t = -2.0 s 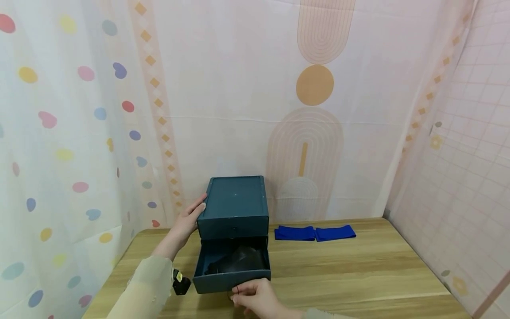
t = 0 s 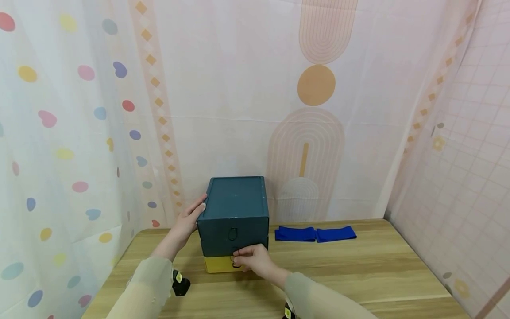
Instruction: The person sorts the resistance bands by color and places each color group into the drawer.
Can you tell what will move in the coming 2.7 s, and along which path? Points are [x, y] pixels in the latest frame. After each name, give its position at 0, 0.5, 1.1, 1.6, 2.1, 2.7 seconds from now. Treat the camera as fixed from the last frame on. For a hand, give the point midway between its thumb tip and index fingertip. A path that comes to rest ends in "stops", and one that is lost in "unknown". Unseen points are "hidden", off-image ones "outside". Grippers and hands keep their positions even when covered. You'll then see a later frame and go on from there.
right hand: [223, 255] [225, 265] [225, 266] [224, 270] [223, 277] unknown

